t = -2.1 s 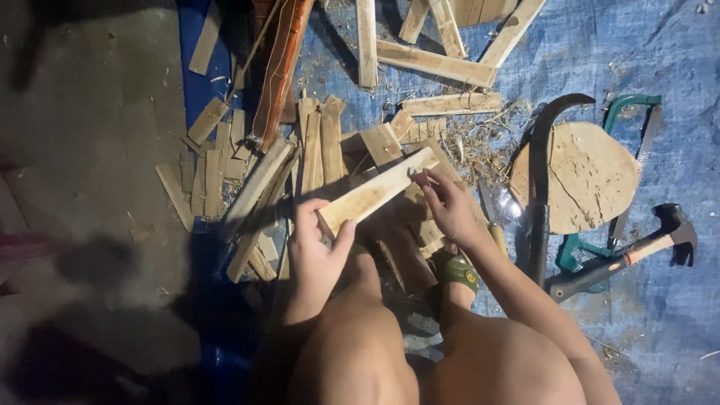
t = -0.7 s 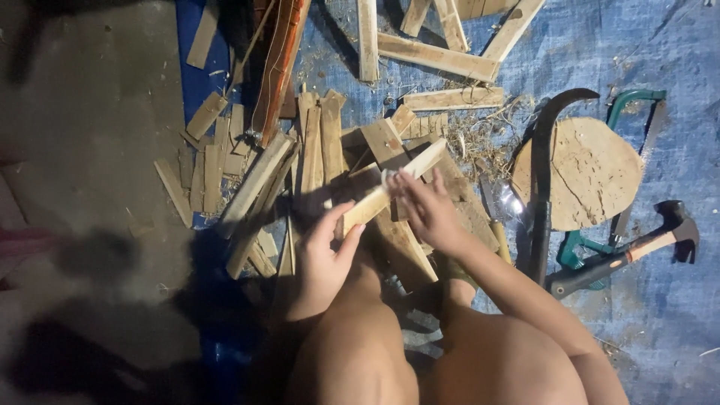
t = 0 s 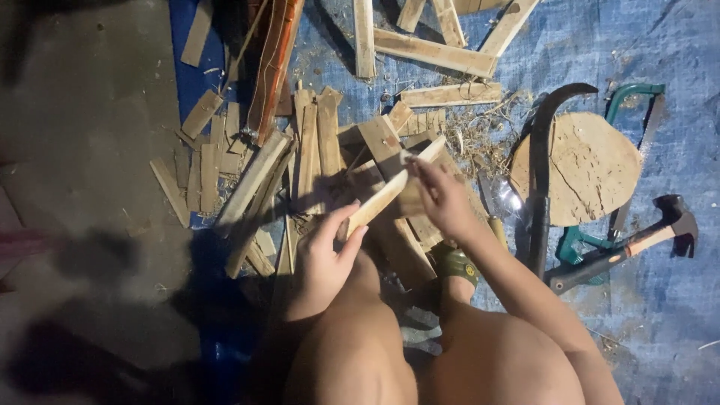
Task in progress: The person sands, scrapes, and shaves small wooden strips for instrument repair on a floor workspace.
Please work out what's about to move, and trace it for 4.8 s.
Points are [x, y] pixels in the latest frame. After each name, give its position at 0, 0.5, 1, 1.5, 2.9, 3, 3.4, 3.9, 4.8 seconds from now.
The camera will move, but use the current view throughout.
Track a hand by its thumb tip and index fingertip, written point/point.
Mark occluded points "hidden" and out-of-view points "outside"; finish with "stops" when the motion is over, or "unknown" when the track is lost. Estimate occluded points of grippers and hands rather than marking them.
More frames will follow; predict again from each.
long pale wooden strip: [394, 188] [396, 200] [389, 194] [373, 191] [389, 194] [391, 196] [393, 196] [392, 195] [407, 190]
reddish-brown sandpaper piece: [409, 162] [441, 162] [451, 160] [450, 167] [416, 176] [420, 176] [428, 179] [425, 176] [480, 167]
left hand: [364, 231]/[356, 211] [371, 236]/[372, 221] [332, 225]/[348, 219] [301, 217]/[309, 186] [339, 223]/[331, 207] [339, 225]/[334, 210] [343, 226]/[338, 209] [342, 225]/[337, 209] [352, 228]/[345, 216]
right hand: [418, 183]/[413, 159] [437, 169]/[438, 157] [449, 168]/[449, 157] [452, 174]/[451, 164] [415, 191]/[413, 174] [423, 188]/[420, 172] [431, 193]/[429, 180] [429, 193]/[429, 178] [487, 174]/[489, 166]

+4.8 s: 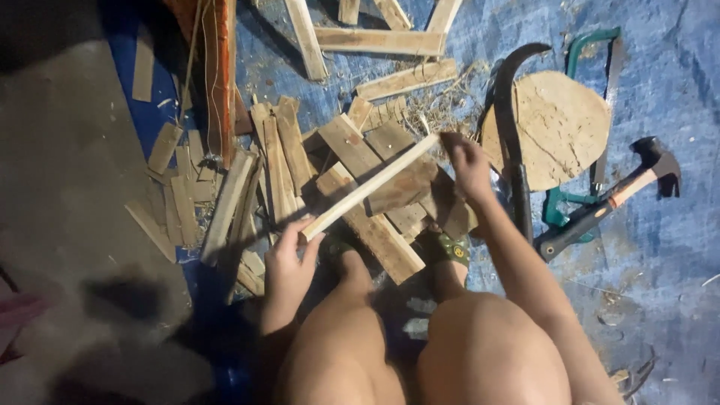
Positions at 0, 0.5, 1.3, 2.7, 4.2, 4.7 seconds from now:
long pale wooden strip: [370, 186] [353, 184] [278, 173] [286, 167] stops
reddish-brown sandpaper piece: [451, 143] [474, 166] [483, 172] stops
black hooked machete: [518, 166] [518, 166] [518, 166] [526, 169] [504, 160] [451, 183]
short brown wooden slat: [401, 189] [401, 189] [401, 189] [399, 161] [390, 151] [391, 151]
left hand: [322, 234]/[313, 223] [291, 219]/[287, 213] [270, 234]/[269, 236] [397, 170]/[391, 162] [390, 164]/[380, 160] [390, 163]/[382, 159]
right hand: [457, 148]/[458, 140] [484, 162]/[487, 153] [501, 170]/[512, 160] [516, 185]/[518, 189] [494, 184]/[503, 187] [448, 198]/[458, 205]

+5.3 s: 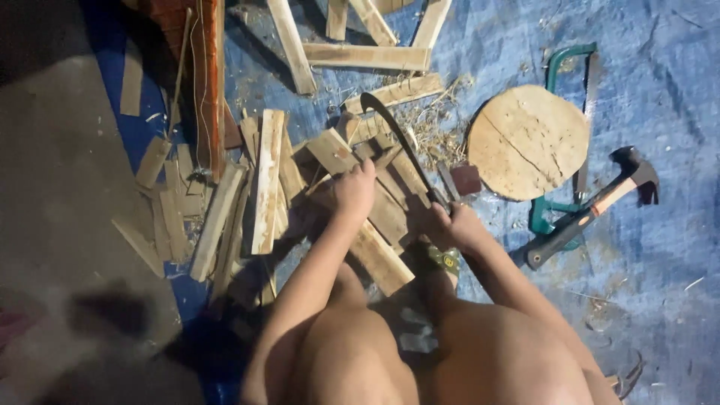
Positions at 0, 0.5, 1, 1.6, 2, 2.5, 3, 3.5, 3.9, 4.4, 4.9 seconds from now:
black hooked machete: [433, 192] [443, 174] [431, 191] [429, 191] [459, 150] [431, 190] [470, 157] [432, 189] [432, 189] [449, 166] [433, 190]
right hand: [435, 207]/[447, 219] [439, 201]/[453, 207] [431, 206]/[443, 218] [426, 208]/[438, 221] [448, 177]/[456, 183] [427, 204]/[440, 216] [457, 175]/[455, 196] [429, 203]/[441, 216] [429, 206]/[440, 215] [443, 187]/[452, 194] [431, 208]/[442, 223]

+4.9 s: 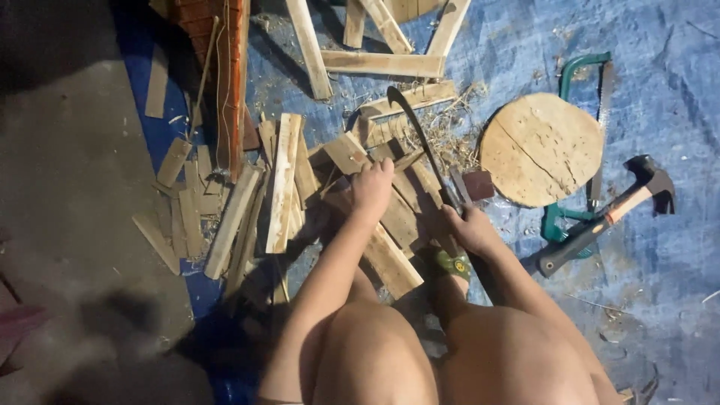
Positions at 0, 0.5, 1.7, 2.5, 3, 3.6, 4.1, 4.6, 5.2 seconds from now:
black hooked machete: [446, 191] [449, 191] [457, 202] [511, 161] [456, 198] [508, 154] [454, 193] [456, 197] [474, 183]
left hand: [391, 172]/[383, 172] [395, 174]/[384, 172] [388, 167]/[380, 161] [388, 167]/[380, 158] [392, 167]/[383, 165] [390, 169]/[383, 166] [391, 165]/[385, 165] stops
right hand: [444, 208]/[454, 224] [448, 209]/[456, 226] [457, 219]/[469, 228] [503, 185]/[500, 202] [453, 214]/[463, 225] [501, 180]/[500, 190] [448, 209]/[460, 225] [454, 214]/[466, 222] [467, 198]/[473, 213]

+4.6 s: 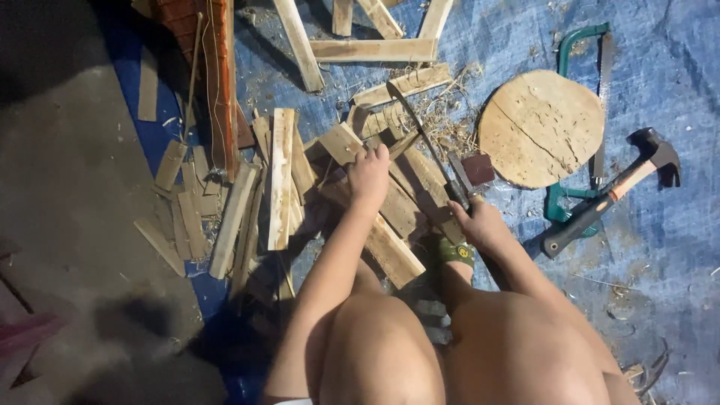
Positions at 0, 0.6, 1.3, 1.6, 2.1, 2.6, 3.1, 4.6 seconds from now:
black hooked machete: [452, 187] [469, 173] [453, 186] [471, 168] [449, 182] [468, 166] [450, 179] [452, 186]
left hand: [390, 162]/[380, 158] [387, 159]/[380, 154] [389, 163]/[384, 140] [386, 162]/[382, 151] [383, 154]/[382, 158] [385, 165]/[381, 161] stops
right hand: [451, 204]/[464, 212] [462, 188]/[470, 202] [448, 202]/[461, 221] [467, 192]/[474, 202] [447, 197]/[457, 215] [465, 187]/[468, 202] [447, 196]/[459, 212] [446, 196]/[453, 208]

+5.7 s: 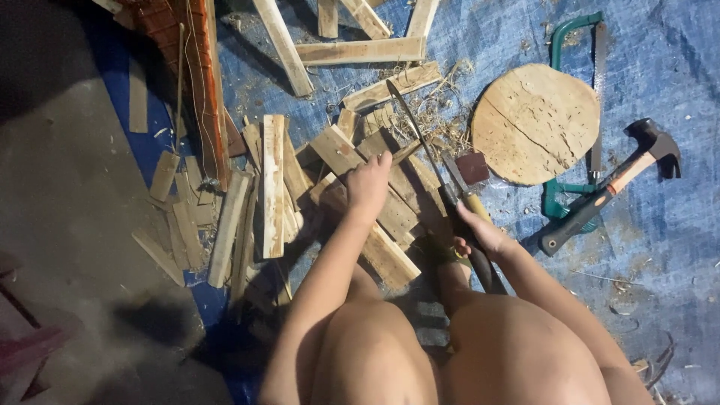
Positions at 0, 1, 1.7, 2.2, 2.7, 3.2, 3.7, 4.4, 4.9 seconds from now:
black hooked machete: [444, 189] [445, 191] [448, 187] [448, 185] [481, 150] [443, 187] [438, 189] stops
short brown wooden slat: [393, 159] [394, 158] [392, 158] [392, 159] [394, 156] [390, 163] [382, 171] stops
left hand: [386, 167]/[382, 165] [382, 166]/[383, 164] [379, 165]/[381, 162] [380, 164]/[381, 165] [378, 163]/[379, 164] [379, 167]/[379, 168] [379, 178]/[371, 176] [380, 180]/[400, 151] [383, 176]/[403, 152]
right hand: [457, 201]/[447, 221] [442, 228]/[454, 223] [446, 227]/[457, 223] [447, 213]/[460, 227] [487, 179]/[480, 197] [452, 202]/[459, 220] [446, 209]/[453, 224] [444, 208]/[449, 223] [450, 207]/[455, 223]

